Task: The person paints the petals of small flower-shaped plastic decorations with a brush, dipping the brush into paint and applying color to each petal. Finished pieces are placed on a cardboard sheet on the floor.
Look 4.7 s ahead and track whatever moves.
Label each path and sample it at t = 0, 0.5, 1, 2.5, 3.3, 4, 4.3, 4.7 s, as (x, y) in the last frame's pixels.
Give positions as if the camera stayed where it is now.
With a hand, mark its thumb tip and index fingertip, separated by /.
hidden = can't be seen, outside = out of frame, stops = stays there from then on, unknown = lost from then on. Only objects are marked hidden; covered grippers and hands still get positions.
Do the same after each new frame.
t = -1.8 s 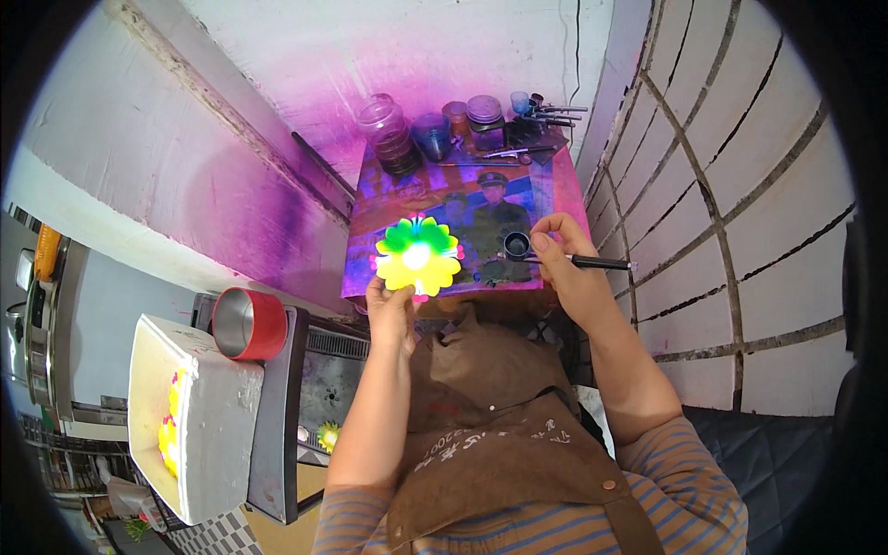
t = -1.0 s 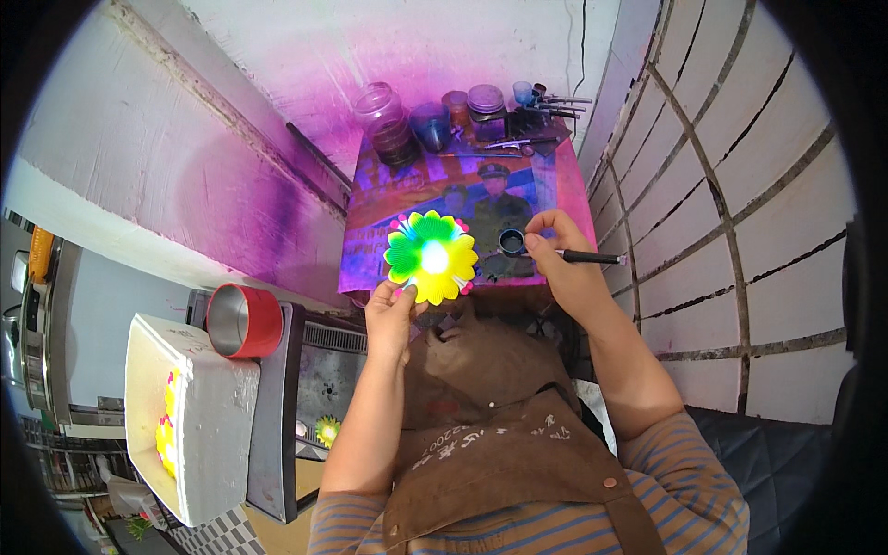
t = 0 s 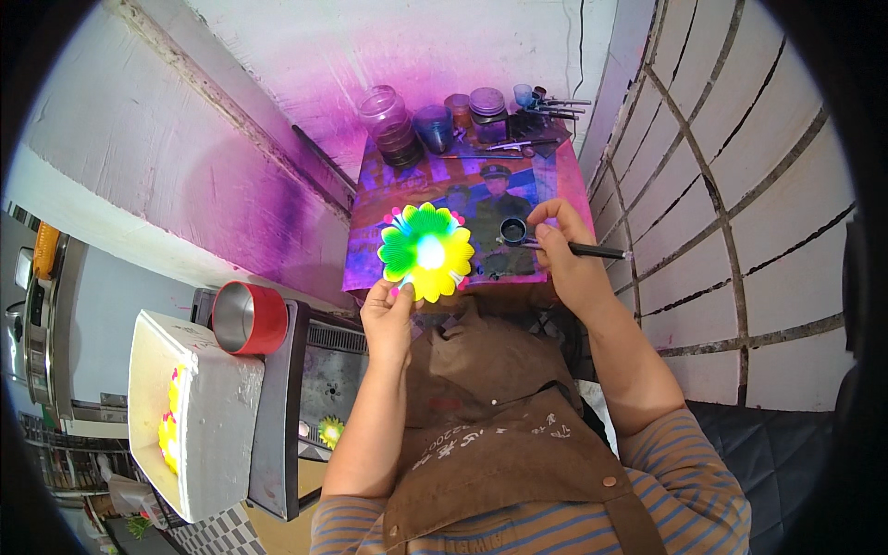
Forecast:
airbrush with black handle: (559, 247) (562, 244) (558, 245) (567, 244) (552, 246) (546, 264) stops
yellow and green flower decoration: (427, 253) (422, 251) (415, 249) (433, 258) (423, 249) (405, 243) stops
left hand: (408, 284)/(406, 274) (403, 283)/(400, 273) (400, 283)/(396, 273) (364, 256)/(398, 260) (376, 259)/(395, 254) (358, 258)/(376, 251) stops
right hand: (539, 229)/(535, 225) (537, 225)/(535, 223) (539, 228)/(533, 221) (543, 222)/(542, 225) (532, 233)/(529, 229) (525, 251)/(520, 245) stops

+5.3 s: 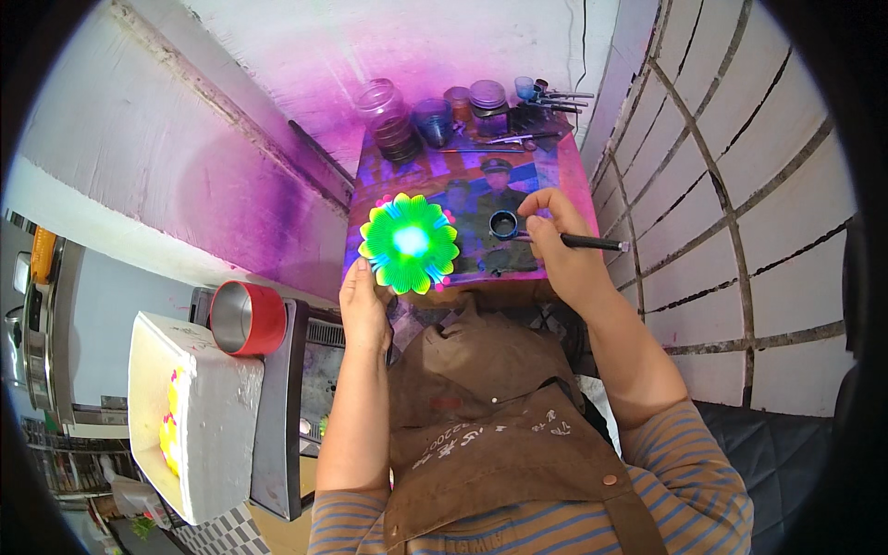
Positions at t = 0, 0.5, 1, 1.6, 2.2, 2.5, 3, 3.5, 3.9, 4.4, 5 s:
airbrush with black handle: (552, 239) (557, 263) (600, 194) (587, 140) (609, 32) (655, 11) (615, 22) (579, 126) (601, 174) (593, 194) (576, 201)
yellow and green flower decoration: (409, 243) (388, 251) (364, 480) (383, 527) (393, 520) (389, 519) (402, 516) (386, 522) (386, 522) (386, 522) hidden
yellow and green flower decoration: hidden hidden hidden hidden hidden hidden hidden (184, 446) (181, 447) (171, 450) (222, 355)
left hand: (360, 260)/(380, 252) (333, 282)/(352, 269) (341, 515)/(344, 499) (389, 548)/(387, 538) (386, 529)/(390, 535) (367, 521)/(369, 529) (389, 525)/(387, 530) (257, 553)/(254, 552) (188, 440)/(151, 428) (151, 453)/(144, 448) (193, 390)/(198, 368)
right hand: (530, 223)/(527, 217) (529, 240)/(525, 240) (591, 164)/(566, 163) (560, 98)/(552, 118) (615, 11)/(615, 42) (688, 23)/(652, 16) (613, 2)/(612, 31) (564, 79)/(545, 91) (604, 137)/(578, 140) (574, 158)/(560, 171) (549, 176)/(543, 184)

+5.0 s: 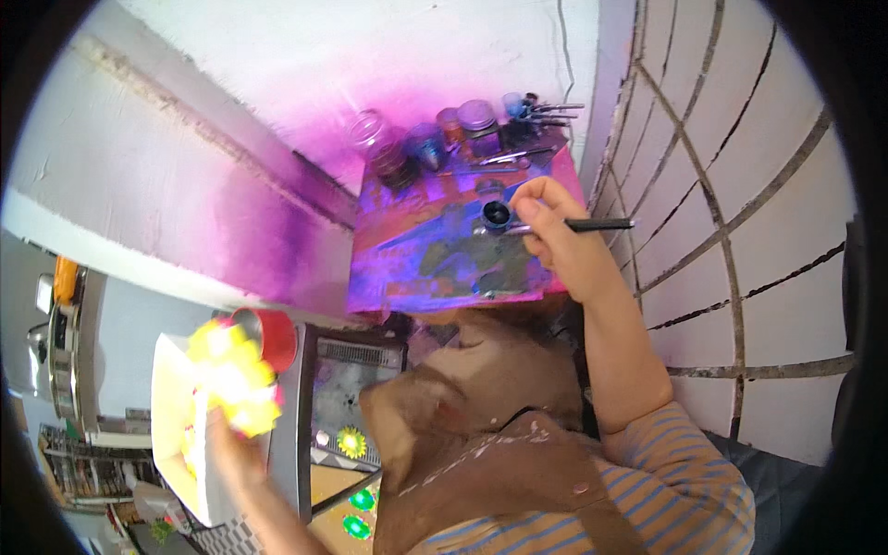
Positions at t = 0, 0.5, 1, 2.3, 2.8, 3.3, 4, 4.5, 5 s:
airbrush with black handle: (552, 226) (546, 258) (538, 243) (536, 255) (530, 264) (537, 272) (536, 276) (544, 269) (538, 275)
yellow and green flower decoration: (233, 375) (406, 264) (394, 262) (436, 284) (420, 283) (411, 278) (401, 273) (425, 285) (423, 278)
left hand: (206, 406)/(212, 386) (394, 293)/(385, 287) (382, 290)/(372, 284) (403, 286)/(407, 283) (402, 303)/(401, 294) (392, 302)/(389, 292) (383, 297)/(380, 288) (403, 299)/(399, 294) (410, 307)/(401, 302)
right hand: (521, 204)/(520, 211) (510, 243)/(515, 240) (509, 230)/(504, 226) (502, 242)/(508, 240) (504, 252)/(506, 248) (514, 256)/(509, 249) (513, 263)/(511, 258) (510, 250)/(517, 250) (512, 260)/(516, 255)

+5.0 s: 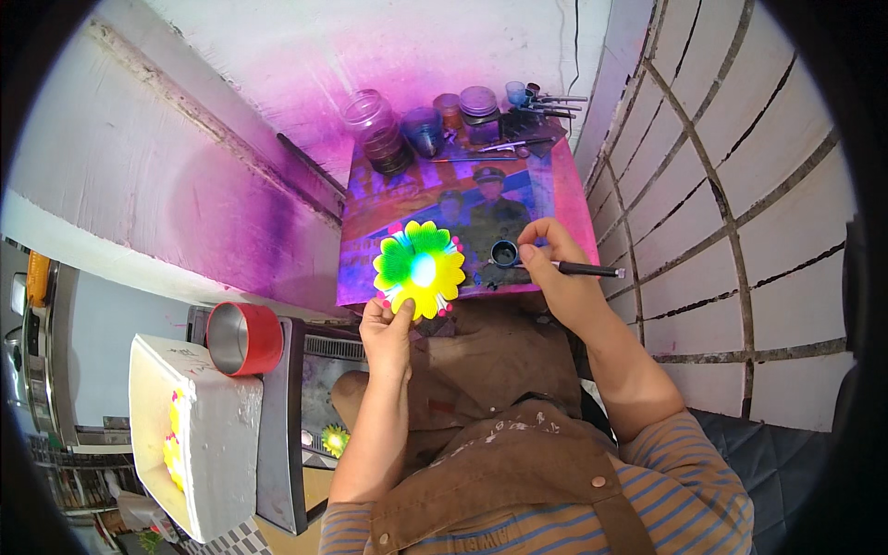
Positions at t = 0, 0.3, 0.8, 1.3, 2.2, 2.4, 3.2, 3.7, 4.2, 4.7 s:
yellow and green flower decoration: (420, 271) (409, 267) (404, 262) (400, 258) (435, 269) (421, 258) (404, 261) (422, 268) (407, 262) (408, 264)
left hand: (407, 301)/(398, 295) (400, 299)/(390, 295) (393, 298)/(384, 298) (396, 291)/(379, 284) (392, 267)/(405, 272) (378, 268)/(393, 267) (370, 283)/(379, 274) (386, 286)/(397, 280) (374, 290)/(382, 277) (376, 293)/(384, 278)

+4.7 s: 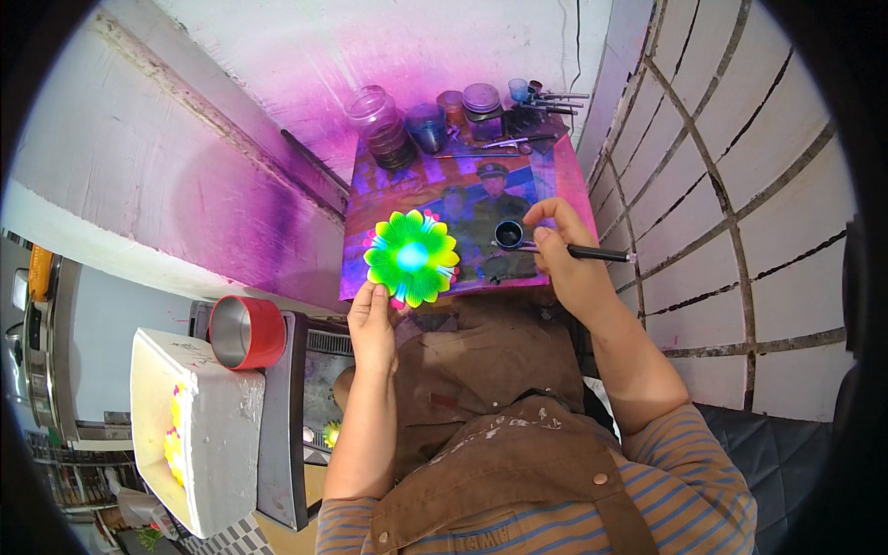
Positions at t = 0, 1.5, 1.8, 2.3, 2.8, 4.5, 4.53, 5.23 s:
airbrush with black handle: (559, 250) (578, 248) (592, 164) (569, 130) (577, 137) (573, 225) (575, 226) (576, 217)
yellow and green flower decoration: (412, 257) (356, 375) (380, 506) (387, 543) outside hidden hidden hidden
yellow and green flower decoration: hidden hidden hidden hidden hidden (360, 251) (375, 241) (410, 227)
left hand: (380, 286)/(388, 272) (332, 411)/(341, 394) (384, 535)/(383, 523) outside/(404, 549) (339, 547)/(338, 547) (336, 294)/(328, 272) (356, 283)/(350, 263) (396, 260)/(390, 241)
right hand: (537, 233)/(532, 227) (565, 215)/(553, 216) (586, 149)/(569, 151) (536, 105)/(536, 123) (554, 110)/(547, 121) (558, 200)/(552, 199) (553, 203)/(548, 201) (553, 197)/(544, 191)

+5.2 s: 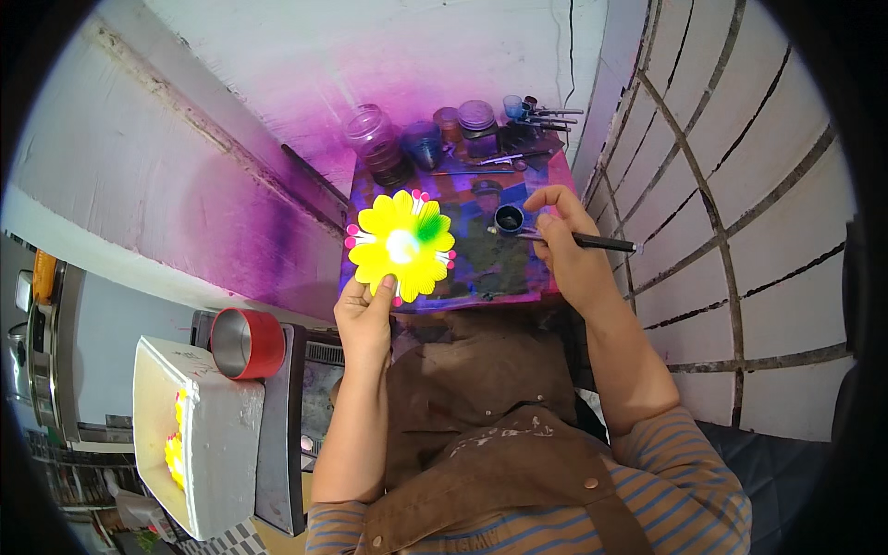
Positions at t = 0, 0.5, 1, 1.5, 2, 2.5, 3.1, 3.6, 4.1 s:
airbrush with black handle: (562, 237) (558, 250) (547, 245) (539, 248) (531, 243) (537, 241) (525, 256) (479, 259) (496, 257)
yellow and green flower decoration: (402, 246) (391, 248) (398, 251) (407, 256) (417, 262) (416, 260) (418, 276) (424, 276) (429, 269)
left hand: (389, 278)/(384, 259) (379, 282)/(374, 265) (386, 283)/(380, 264) (395, 287)/(390, 269) (403, 293)/(399, 274) (400, 287)/(391, 271) (367, 275)/(390, 275) (384, 292)/(396, 281) (419, 300)/(409, 282)
right hand: (539, 219)/(530, 212) (534, 234)/(525, 226) (524, 225)/(515, 218) (516, 229)/(508, 222) (505, 227)/(497, 220) (505, 219)/(503, 220) (493, 241)/(496, 242) (449, 252)/(454, 247) (464, 248)/(471, 246)

